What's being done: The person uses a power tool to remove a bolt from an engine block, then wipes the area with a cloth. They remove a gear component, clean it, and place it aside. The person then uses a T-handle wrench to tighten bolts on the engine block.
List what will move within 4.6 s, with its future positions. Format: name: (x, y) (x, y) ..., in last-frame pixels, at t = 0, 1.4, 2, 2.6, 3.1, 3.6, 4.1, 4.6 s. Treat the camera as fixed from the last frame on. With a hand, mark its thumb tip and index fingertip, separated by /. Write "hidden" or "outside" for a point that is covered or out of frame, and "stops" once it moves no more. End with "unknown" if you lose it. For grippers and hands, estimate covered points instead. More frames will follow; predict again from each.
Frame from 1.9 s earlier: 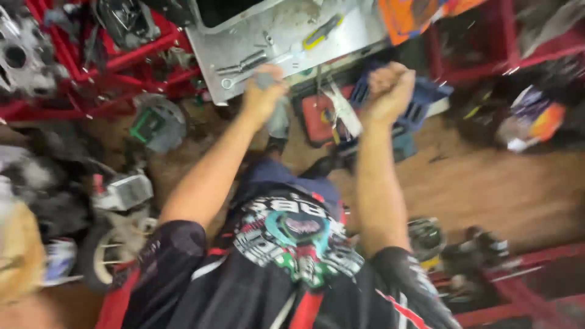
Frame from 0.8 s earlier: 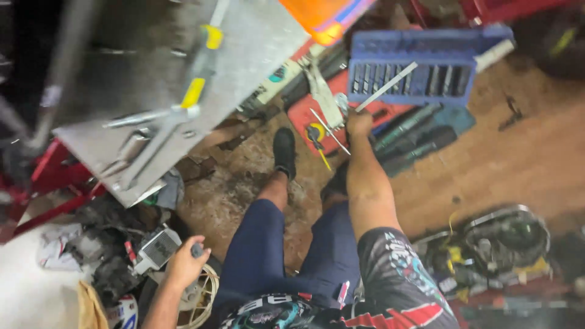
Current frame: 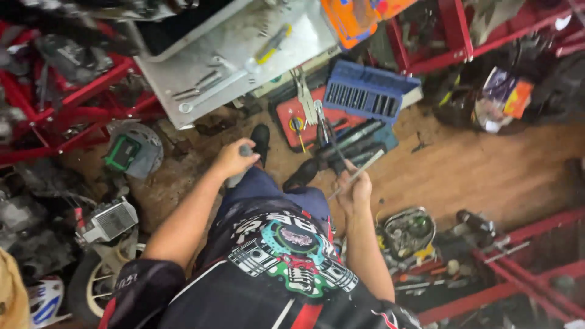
steel T-handle wrench: (336, 149) (254, 42) (257, 38) (251, 29) (259, 56) (254, 48) (260, 57) (251, 53)
grey cloth rag: (239, 169) (274, 146) (251, 134) (226, 120) (236, 131) (245, 141) (245, 144) (244, 146)
left hand: (258, 157)/(254, 145) (300, 125)/(294, 132) (309, 124)/(310, 110) (310, 132)/(291, 126) (333, 127)/(328, 123) (294, 125)/(275, 123) (331, 126)/(332, 121) (290, 125)/(271, 121)
right hand: (357, 167)/(343, 160) (368, 68)/(332, 73) (238, 159)/(259, 149) (327, 81)/(321, 97) (246, 188)/(253, 166) (341, 83)/(322, 92) (243, 179)/(240, 163) (343, 86)/(316, 91)

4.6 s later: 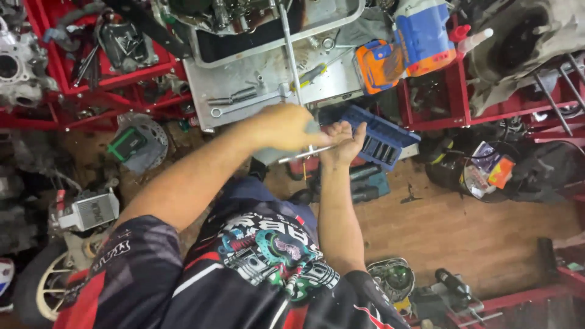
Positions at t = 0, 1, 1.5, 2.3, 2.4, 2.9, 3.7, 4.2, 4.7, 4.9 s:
steel T-handle wrench: (295, 79) (301, 81) (307, 83) (308, 78) (303, 77) (298, 76) (297, 78) (303, 81) stops
grey cloth rag: (274, 154) (274, 165) hidden hidden hidden (270, 170) (260, 172) hidden hidden hidden
left hand: (321, 144)/(303, 138) (315, 152)/(303, 151) (351, 161)/(357, 149) (340, 161)/(344, 150) (350, 154)/(358, 141) (305, 168)/(301, 160) (307, 162)/(300, 164) (353, 159)/(361, 145) (318, 168)/(318, 156) (354, 156)/(362, 138)
right hand: (367, 124)/(343, 123) (368, 122)/(348, 129) (290, 162)/(280, 152) (268, 179)/(268, 151) (298, 170)/(282, 149) (375, 119)/(352, 118) (372, 116)/(352, 118) (344, 136)/(332, 126) (347, 135)/(330, 121) (317, 168)/(297, 155)

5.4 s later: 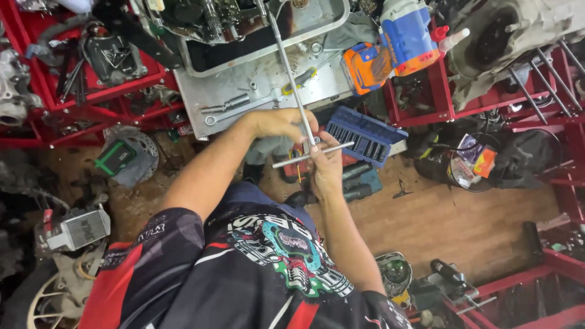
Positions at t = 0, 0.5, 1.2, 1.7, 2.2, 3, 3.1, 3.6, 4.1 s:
grey cloth rag: (271, 148) (294, 151) (291, 152) (290, 149) (293, 146) (287, 148) (291, 135) (285, 129) hidden
left hand: (305, 147)/(315, 137) (325, 126)/(324, 131) (325, 126)/(320, 130) (326, 125)/(320, 127) (327, 121)/(320, 124) (320, 117)/(315, 120) (319, 114)/(315, 116) (311, 97)/(310, 99) (284, 43)/(267, 14)
right hand: (310, 148)/(324, 134) (299, 163)/(298, 155) (294, 168)/(293, 156) (333, 151)/(346, 140) (332, 163)/(339, 141) (306, 188)/(311, 188) (312, 182)/(317, 181) (308, 154)/(320, 144) (312, 141)/(313, 132)

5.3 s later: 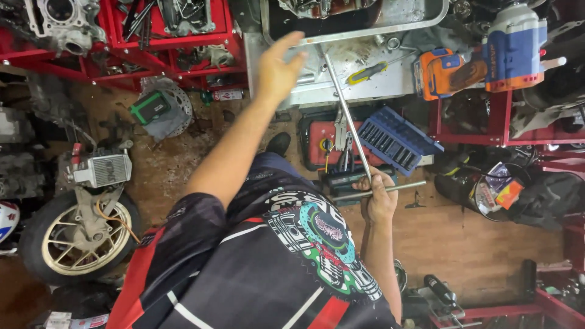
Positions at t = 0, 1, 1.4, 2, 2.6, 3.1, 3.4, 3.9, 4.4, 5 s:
steel T-handle wrench: (347, 114) (351, 84) stops
grey cloth rag: hidden (297, 85) (326, 119) (340, 131) stops
left hand: (303, 55)/(300, 33) (323, 65)/(323, 56) (362, 94)/(353, 104) (372, 102)/(374, 111) stops
right hand: (377, 176)/(365, 166) (364, 138)/(357, 133) (365, 135)/(357, 130) (353, 151)/(356, 146) (355, 149)/(354, 145) (348, 152)/(361, 148) (359, 156)/(360, 146) (365, 151)/(375, 146) (359, 154)/(364, 151) (346, 151)/(350, 139)

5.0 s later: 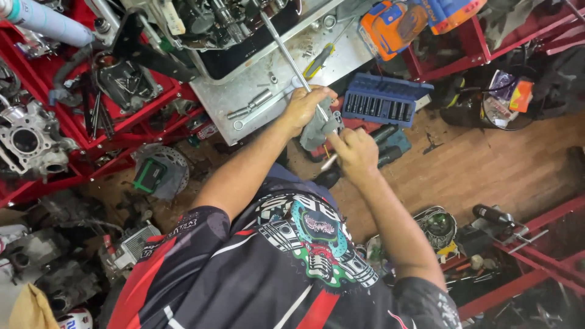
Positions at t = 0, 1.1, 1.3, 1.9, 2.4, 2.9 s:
grey cloth rag: (317, 129) (319, 127) (324, 120) (323, 122) (320, 120) (305, 115)
left hand: (334, 89)/(340, 94) (333, 83)/(340, 87) (337, 80)/(345, 85) (340, 81)/(347, 85) (331, 78)/(339, 82) (315, 71)/(324, 74)
right hand: (331, 146)/(330, 133) (317, 168)/(313, 153) (331, 152)/(336, 141) (339, 157)/(339, 139) (359, 148)/(362, 135) (373, 132)/(381, 132)

